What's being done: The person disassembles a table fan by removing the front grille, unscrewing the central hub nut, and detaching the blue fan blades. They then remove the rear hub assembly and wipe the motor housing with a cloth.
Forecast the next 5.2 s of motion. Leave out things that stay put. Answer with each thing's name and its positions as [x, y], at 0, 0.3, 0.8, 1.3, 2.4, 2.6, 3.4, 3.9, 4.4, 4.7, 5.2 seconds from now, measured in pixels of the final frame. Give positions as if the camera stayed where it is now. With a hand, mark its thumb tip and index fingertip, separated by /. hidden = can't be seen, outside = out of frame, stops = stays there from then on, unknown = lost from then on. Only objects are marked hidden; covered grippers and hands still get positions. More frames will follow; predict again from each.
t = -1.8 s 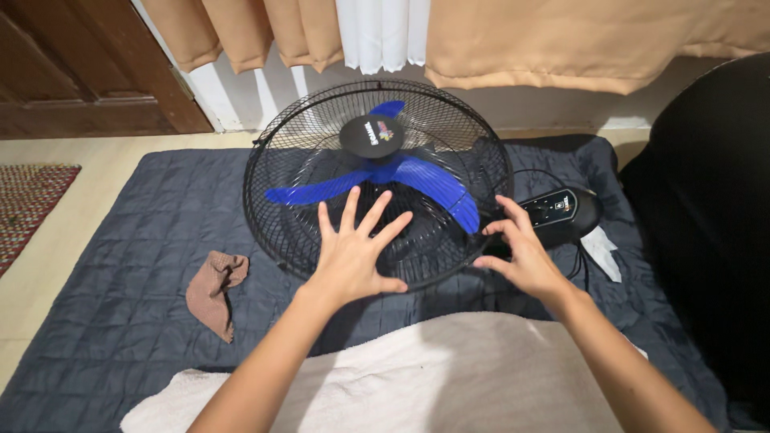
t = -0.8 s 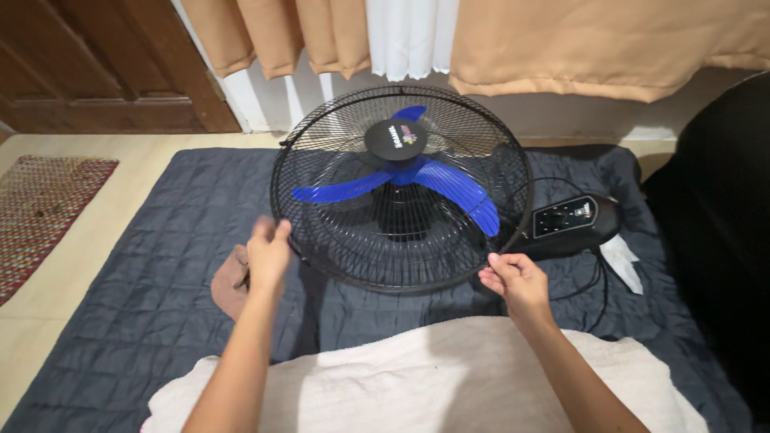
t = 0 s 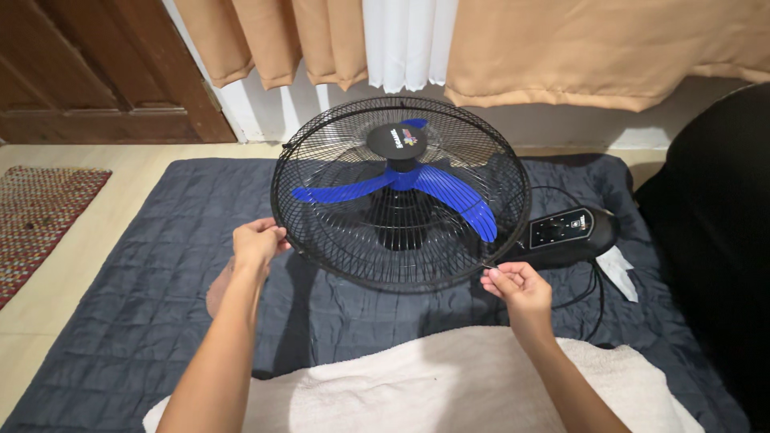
black table fan with blue blades: [402, 190] [403, 190] [404, 190] [404, 190] [405, 191] [401, 191] [390, 186] [390, 183] [385, 183] [379, 176] [396, 188]
left hand: [282, 230]/[283, 221] [281, 228]/[283, 221] [284, 232]/[281, 220] [283, 230]/[281, 219] [282, 233]/[280, 222] [282, 234]/[278, 223] [301, 261]/[295, 241] [305, 260]/[293, 243] [259, 213]/[267, 216] [261, 165]/[265, 160] [280, 156]/[289, 150]
right hand: [497, 274]/[499, 270] [497, 273]/[499, 269] [499, 274]/[498, 269] [498, 271]/[497, 268] [498, 273]/[499, 260] [501, 253]/[525, 237] [352, 248]/[378, 198] [348, 246]/[376, 198] [336, 164]/[344, 135] [336, 155]/[343, 133] [333, 158]/[341, 136]

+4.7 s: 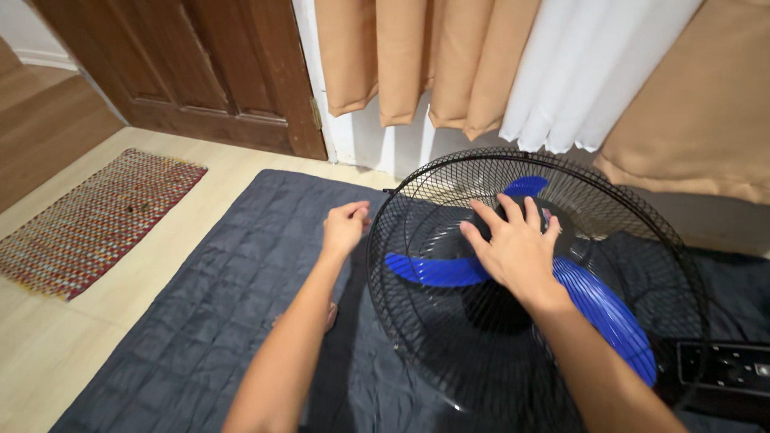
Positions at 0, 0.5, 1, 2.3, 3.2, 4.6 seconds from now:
black table fan with blue blades: [526, 277] [524, 277] [527, 279] [524, 286] [519, 331] [547, 363]
left hand: [363, 209]/[367, 203] [380, 198]/[390, 192] [379, 205]/[391, 193] [429, 207]/[380, 195] [410, 250]/[368, 218] [712, 334]/[715, 256]
right hand: [465, 230]/[475, 203] [461, 232]/[473, 205] [459, 233]/[472, 206] [678, 252]/[704, 251] [673, 340]/[743, 304] [752, 383]/[746, 350]

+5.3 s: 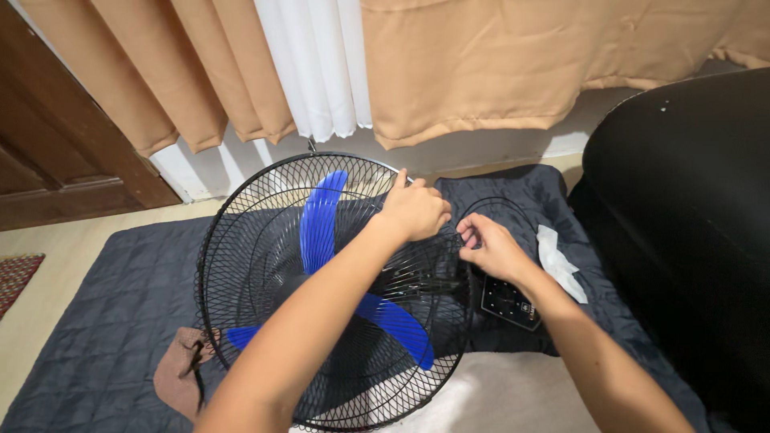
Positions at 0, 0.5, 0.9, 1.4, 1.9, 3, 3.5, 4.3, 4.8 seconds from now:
black table fan with blue blades: [336, 291] [340, 288] [342, 287] [342, 286] [342, 286] [325, 292] [310, 288] [306, 291] [301, 294]
left hand: [443, 220]/[440, 217] [444, 219]/[453, 212] [448, 225]/[454, 212] [450, 223]/[456, 212] [447, 223]/[452, 216] [314, 186]/[321, 170] [269, 159]/[276, 147] [273, 165]/[291, 153] [268, 167]/[285, 156]
right hand: [463, 254]/[461, 235] [462, 253]/[464, 236] [471, 251]/[468, 235] [469, 251]/[467, 234] [470, 252]/[465, 235] [368, 191]/[380, 169] [315, 193]/[339, 156] [313, 192]/[336, 161] [314, 190]/[333, 163]

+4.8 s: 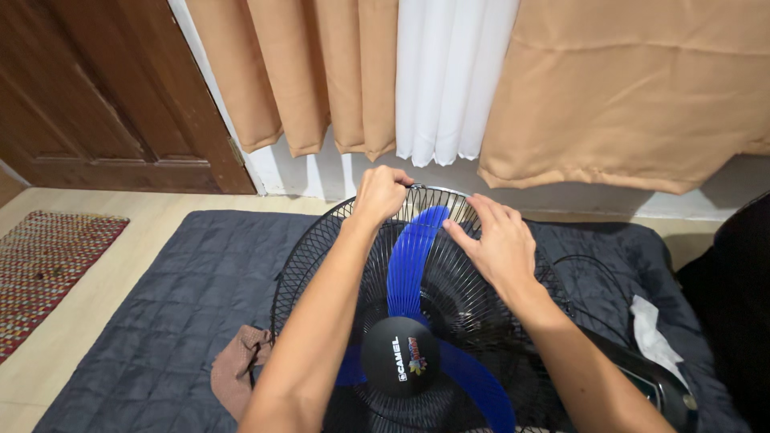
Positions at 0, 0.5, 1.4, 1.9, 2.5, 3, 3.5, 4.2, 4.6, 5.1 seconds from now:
black table fan with blue blades: [409, 332] [414, 335] [427, 311] [425, 298] [428, 289] [431, 290] [427, 295] [427, 291] [429, 292] [400, 301]
left hand: [392, 188]/[409, 179] [389, 218]/[403, 198] [303, 289]/[291, 286] [306, 276]/[278, 284] [288, 253]/[289, 246] [287, 268]/[296, 249] [288, 266]/[296, 252] [296, 292]/[302, 290] [296, 285]/[297, 285] [257, 295]/[289, 313]
right hand: [449, 225]/[471, 199] [456, 242]/[474, 205] [536, 318]/[579, 289] [465, 269]/[482, 244] [399, 272]/[415, 236] [399, 269]/[412, 237] [396, 271]/[408, 238] [550, 257]/[569, 259] [561, 269]/[559, 272] [541, 276]/[536, 278]

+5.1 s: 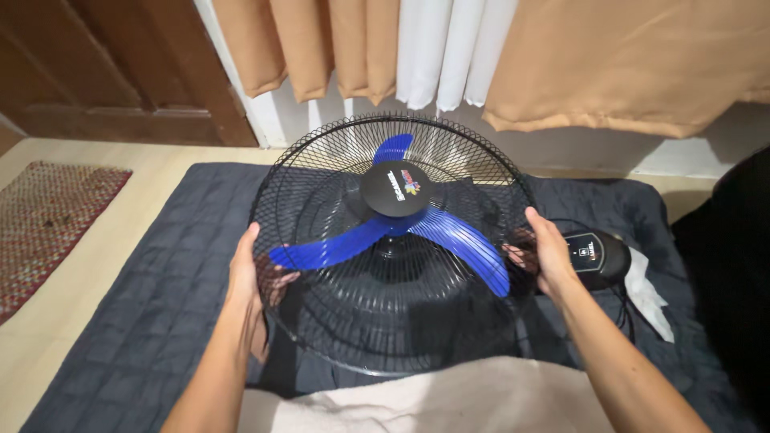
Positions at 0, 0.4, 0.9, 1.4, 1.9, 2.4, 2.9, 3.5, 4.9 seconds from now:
left hand: [251, 228]/[284, 249] [261, 225]/[275, 235] [288, 296]/[268, 281] [296, 315]/[297, 315] [302, 322]/[301, 323] [284, 307]/[286, 311] [270, 293]/[265, 280] [251, 252]/[256, 240] [250, 204]/[258, 204]
right hand: [532, 213]/[527, 217] [535, 224]/[526, 233] [522, 263]/[535, 246] [528, 290]/[531, 289] [525, 294]/[530, 290] [528, 275]/[538, 254] [531, 268]/[535, 254] [534, 218]/[527, 204] [531, 182]/[526, 185]

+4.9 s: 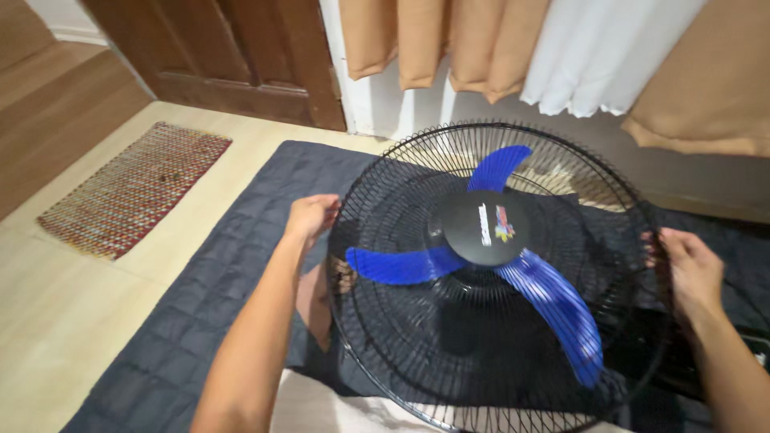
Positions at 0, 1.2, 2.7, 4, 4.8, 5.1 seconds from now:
black table fan with blue blades: [491, 262] [475, 273] [456, 294] [456, 298] [475, 315] [474, 315]
left hand: [330, 200]/[338, 201] [345, 184]/[342, 196] [350, 179]/[347, 193] [345, 182]/[346, 180] [324, 242]/[322, 241] [337, 254]/[320, 245]
right hand: [667, 233]/[657, 235] [660, 240]/[641, 248] [531, 135]/[527, 126] [493, 121]/[498, 138] [642, 243]/[666, 222] [641, 347]/[689, 314]

